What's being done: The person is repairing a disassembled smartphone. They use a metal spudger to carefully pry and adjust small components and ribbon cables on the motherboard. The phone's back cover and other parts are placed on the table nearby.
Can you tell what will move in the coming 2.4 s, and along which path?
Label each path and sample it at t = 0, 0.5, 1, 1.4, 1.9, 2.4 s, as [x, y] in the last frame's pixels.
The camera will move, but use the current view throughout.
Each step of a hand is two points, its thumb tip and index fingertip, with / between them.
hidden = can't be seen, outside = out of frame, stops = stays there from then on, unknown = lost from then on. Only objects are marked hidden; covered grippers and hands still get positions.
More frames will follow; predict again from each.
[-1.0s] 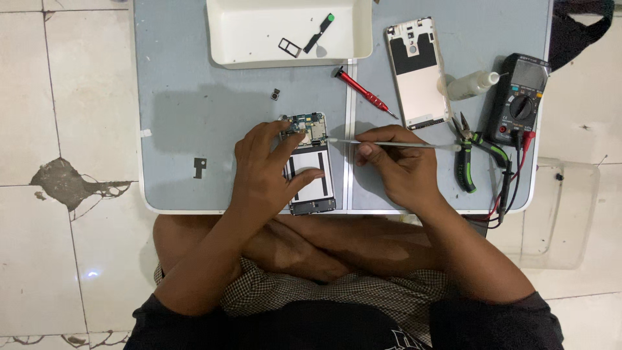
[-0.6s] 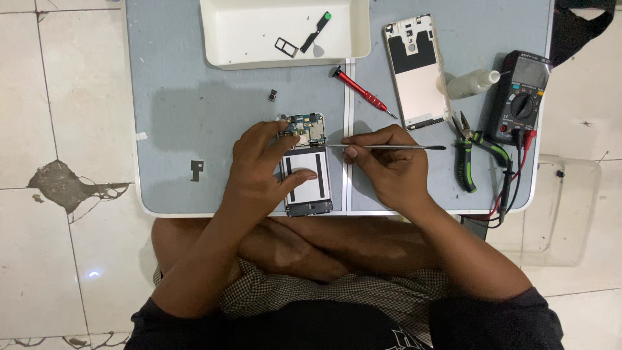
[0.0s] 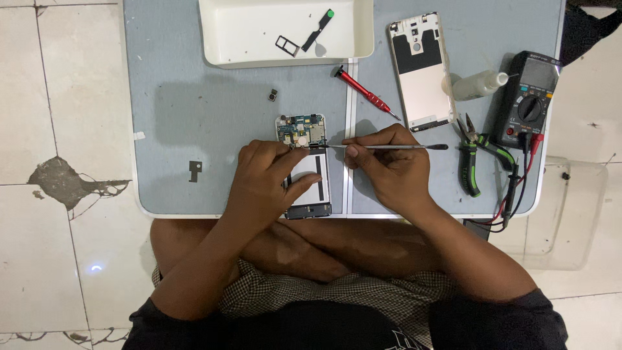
left hand: [316, 174]/[307, 151] [315, 174]/[315, 147] [317, 173]/[316, 147] [316, 174]/[315, 150] [314, 173]/[313, 147] [328, 178]/[315, 147]

